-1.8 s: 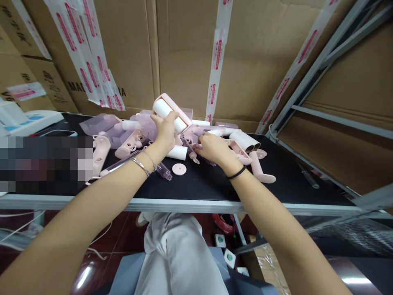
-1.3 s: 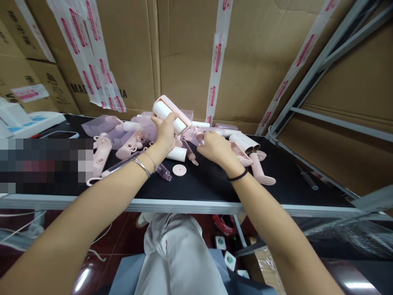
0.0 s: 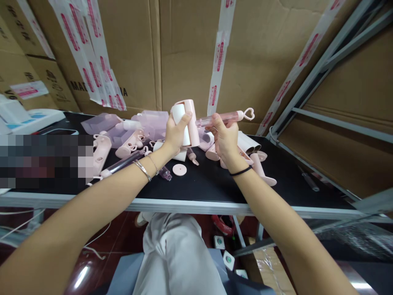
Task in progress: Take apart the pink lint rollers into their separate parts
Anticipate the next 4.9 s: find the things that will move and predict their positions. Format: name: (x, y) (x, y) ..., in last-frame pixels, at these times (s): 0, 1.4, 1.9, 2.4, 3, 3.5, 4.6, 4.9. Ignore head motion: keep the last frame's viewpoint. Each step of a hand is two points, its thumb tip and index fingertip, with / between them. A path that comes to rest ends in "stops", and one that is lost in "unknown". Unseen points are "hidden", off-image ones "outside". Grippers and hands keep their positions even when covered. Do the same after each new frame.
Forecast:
pink roller head with white roll: (185, 123) (205, 122) (215, 114) (220, 114) (214, 118) (204, 120) (203, 111) (286, 123)
translucent handle with heart loop: (224, 118) (233, 103) (249, 103) (255, 106) (235, 123) (230, 121) (244, 101) (326, 95)
translucent purple roller cover: (203, 138) (203, 138) (203, 138) (195, 130) (186, 122) (187, 123) (201, 111) (283, 125)
left hand: (192, 111)/(186, 112) (183, 108)/(182, 111) (196, 145)/(207, 136) unknown
right hand: (215, 113)/(216, 120) (206, 122)/(212, 119) (220, 112)/(223, 117) (226, 109)/(228, 118) (223, 112)/(216, 118) (211, 112)/(208, 121) (203, 117)/(213, 114) (282, 135)/(299, 122)

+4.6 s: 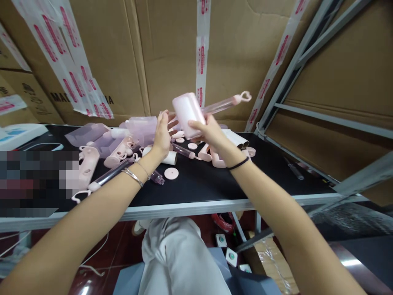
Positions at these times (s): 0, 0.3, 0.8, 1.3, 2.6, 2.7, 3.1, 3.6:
pink roller head with white roll: (189, 115) (268, 120) (272, 134) (275, 144) stops
translucent handle with heart loop: (223, 104) (295, 92) (293, 110) (292, 122) stops
translucent purple roller cover: (186, 116) (265, 121) (270, 135) (273, 146) stops
white lint roll: (235, 138) (235, 138) (235, 138) (235, 138) (233, 140) (227, 138) (230, 126) (205, 122)
round pink end cap: (171, 173) (171, 173) (171, 173) (171, 173) (171, 173) (171, 173) (170, 175) (185, 125)
right hand: (189, 120)/(199, 117) (266, 131)/(279, 117) unknown

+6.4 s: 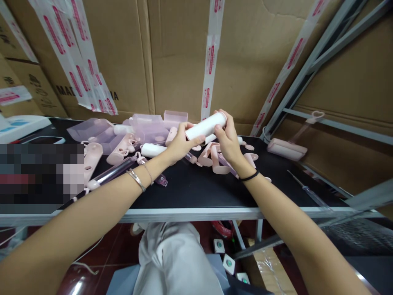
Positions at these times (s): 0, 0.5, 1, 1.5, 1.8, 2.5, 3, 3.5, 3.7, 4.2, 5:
white lint roll: (206, 127) (197, 146) (198, 152) (196, 153) (195, 152) (192, 135) (184, 129) (179, 129) (179, 128) (177, 126) (171, 124)
round pink end cap: (223, 118) (198, 128) (203, 135) (201, 136) (198, 131) (190, 118) hidden hidden hidden hidden hidden
pink roller frame: (234, 156) (234, 156) (234, 156) (234, 156) (233, 154) (227, 102) (197, 122) (191, 123) (191, 123) (189, 124) (180, 120)
left hand: (207, 137)/(195, 128) (213, 148)/(203, 120) (210, 154)/(206, 136) (209, 138)/(205, 139) (207, 132)/(205, 139) (203, 132)/(201, 130) (193, 122)/(191, 121) (182, 112)/(184, 122) (182, 112)/(184, 122) (182, 109)/(186, 120) (169, 105)/(181, 119)
right hand: (215, 126)/(217, 110) (207, 139)/(192, 128) unknown

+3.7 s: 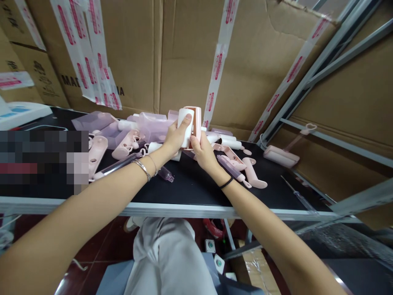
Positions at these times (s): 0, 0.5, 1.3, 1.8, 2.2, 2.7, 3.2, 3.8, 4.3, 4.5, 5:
white lint roll: (185, 128) (184, 126) (178, 123) (156, 106) (169, 117) (183, 130) (182, 128) (183, 130) (181, 128) (182, 128) (184, 131)
pink roller frame: (197, 125) (196, 125) (188, 121) (165, 100) (178, 114) (194, 130) (193, 127) (194, 128) (191, 128) (192, 128) (194, 132)
translucent handle with heart loop: (164, 173) (164, 173) (164, 173) (169, 160) (230, 121) (227, 127) (227, 127) (230, 127) (229, 132) (228, 129) (228, 133)
left hand: (191, 113)/(190, 123) (191, 110)/(192, 121) (179, 106)/(188, 120) (145, 86)/(168, 97) unknown
right hand: (191, 136)/(192, 137) (188, 135)/(192, 138) (190, 138)/(189, 128) (175, 167)/(171, 158) (210, 128)/(215, 126) (212, 124)/(216, 128) (210, 128)/(217, 123) (211, 130)/(217, 125) (210, 129)/(215, 126) (209, 133)/(216, 126) (209, 139)/(215, 130)

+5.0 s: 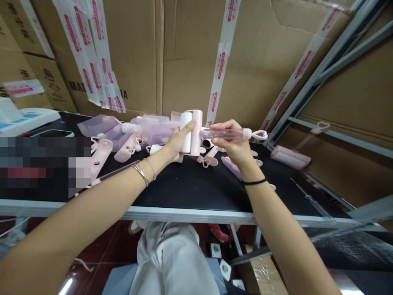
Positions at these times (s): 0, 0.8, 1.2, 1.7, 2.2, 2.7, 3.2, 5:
white lint roll: (186, 133) (214, 127) (232, 123) (233, 130) (235, 126) (264, 137) (257, 163) hidden
pink roller frame: (196, 133) (224, 128) (243, 125) (246, 131) (249, 127) (276, 125) (256, 149) hidden
translucent handle with heart loop: (232, 134) (237, 122) (262, 122) (258, 135) (258, 131) (291, 109) (273, 110) hidden
translucent purple roller cover: (155, 129) (155, 129) (155, 129) (158, 125) (163, 118) (223, 172) (220, 175) hidden
right hand: (212, 140)/(218, 130) (208, 131)/(210, 123) (234, 119)/(235, 120) (242, 126)/(243, 132) (243, 122)/(243, 128) (267, 111)/(264, 108) (240, 128)/(245, 122) unknown

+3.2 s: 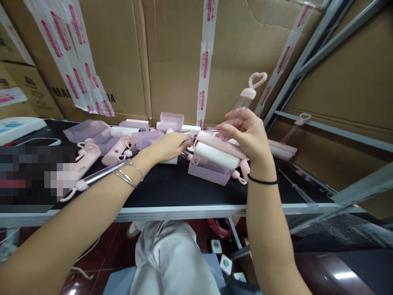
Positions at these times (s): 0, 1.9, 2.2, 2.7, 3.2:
white lint roll: (216, 156) hidden (281, 159) stops
pink roller frame: (220, 143) hidden (281, 153) stops
translucent handle with heart loop: (242, 107) hidden (306, 134) stops
translucent purple roller cover: (209, 171) hidden (281, 161) stops
left hand: (190, 142)/(188, 146) (188, 143)/(184, 147) (188, 145)/(186, 150) (173, 137)/(177, 137) (152, 134)/(148, 131)

